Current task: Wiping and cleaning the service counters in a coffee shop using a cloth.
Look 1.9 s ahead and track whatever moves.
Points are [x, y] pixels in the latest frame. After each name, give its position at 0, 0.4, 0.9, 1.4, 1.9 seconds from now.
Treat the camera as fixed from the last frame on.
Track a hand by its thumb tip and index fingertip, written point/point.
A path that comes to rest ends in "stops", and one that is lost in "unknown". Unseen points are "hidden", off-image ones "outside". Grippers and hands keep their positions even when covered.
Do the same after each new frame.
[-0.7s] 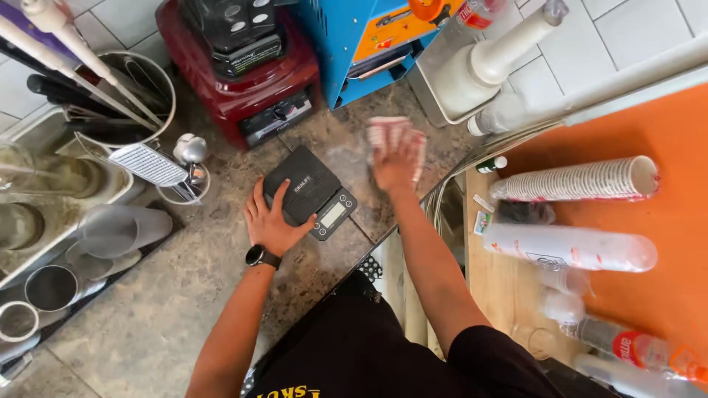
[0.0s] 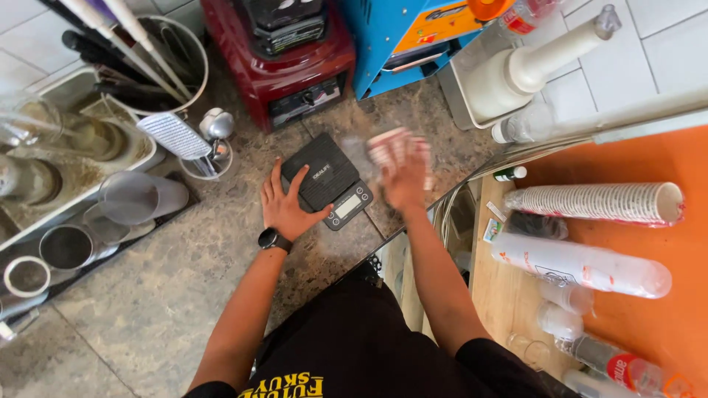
black digital scale: [327, 180] [328, 182] [328, 190] [346, 177] [408, 137]
red and white checkered cloth: [400, 157] [392, 159] [416, 181] [417, 210] [413, 215]
left hand: [331, 204]/[306, 165] [331, 207]/[306, 167] [337, 207]/[319, 161] [351, 199]/[344, 142] [406, 155]/[418, 99]
right hand: [383, 165]/[390, 142] [377, 168]/[381, 144] [398, 186]/[408, 164] [398, 221]/[407, 200] [396, 227]/[404, 208]

